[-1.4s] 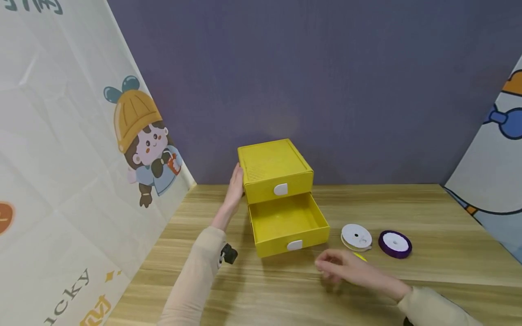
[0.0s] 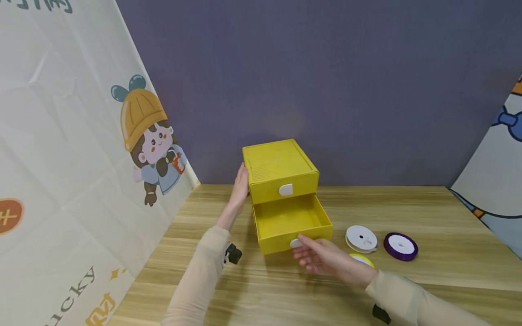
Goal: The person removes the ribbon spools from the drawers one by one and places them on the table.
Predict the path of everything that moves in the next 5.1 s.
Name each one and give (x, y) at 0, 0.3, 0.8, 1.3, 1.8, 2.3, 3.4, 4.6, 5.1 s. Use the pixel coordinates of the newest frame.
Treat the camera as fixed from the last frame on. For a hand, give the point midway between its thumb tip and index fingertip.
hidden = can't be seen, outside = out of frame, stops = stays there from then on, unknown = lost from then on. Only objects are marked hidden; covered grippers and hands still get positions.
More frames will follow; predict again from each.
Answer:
yellow drawer with white tab: (294, 233) (292, 227) (289, 219) (287, 214) (286, 210) stops
yellow drawer with white tab: hidden hidden hidden (278, 228) (278, 228) (278, 228) (284, 226) (287, 230) (290, 235)
right hand: (298, 244) (296, 237) (292, 226) (289, 218) (287, 214) (286, 212) (290, 230) (292, 240) (294, 248)

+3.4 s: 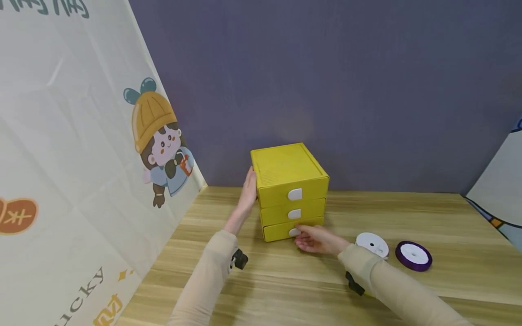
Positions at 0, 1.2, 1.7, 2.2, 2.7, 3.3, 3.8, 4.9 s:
yellow drawer with white tab: (292, 231) (295, 234) (298, 240) (299, 247) (300, 250) (302, 254) stops
right hand: (297, 235) (300, 245) (302, 254) (304, 263) (305, 268) (310, 277) (293, 241) (285, 247)

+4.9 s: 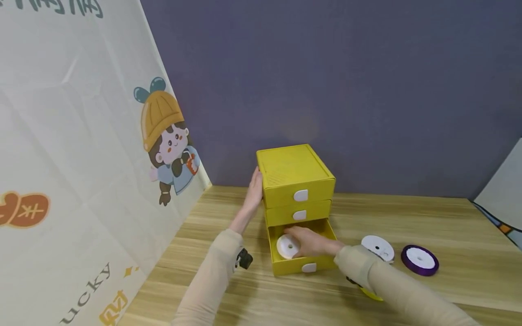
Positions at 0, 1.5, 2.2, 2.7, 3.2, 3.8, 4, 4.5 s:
cream ribbon spool: (290, 246) (300, 244) (314, 242) (329, 237) (363, 245) (404, 267) (414, 276) (427, 294)
right hand: (290, 247) (298, 245) (311, 243) (325, 237) (357, 245) (403, 270) (415, 279) (427, 294)

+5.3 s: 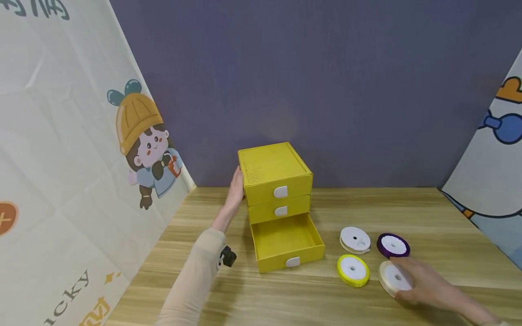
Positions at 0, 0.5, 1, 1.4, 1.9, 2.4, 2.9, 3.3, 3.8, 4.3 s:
yellow drawer with white tab: (289, 249) (289, 249) (289, 249) (289, 249) (289, 249) (289, 249) (288, 248) (287, 245) (285, 240) (284, 234)
right hand: (398, 280) (380, 267) (328, 274) (307, 278) (294, 270) (292, 268) (292, 264) (288, 261) (286, 251) (285, 244)

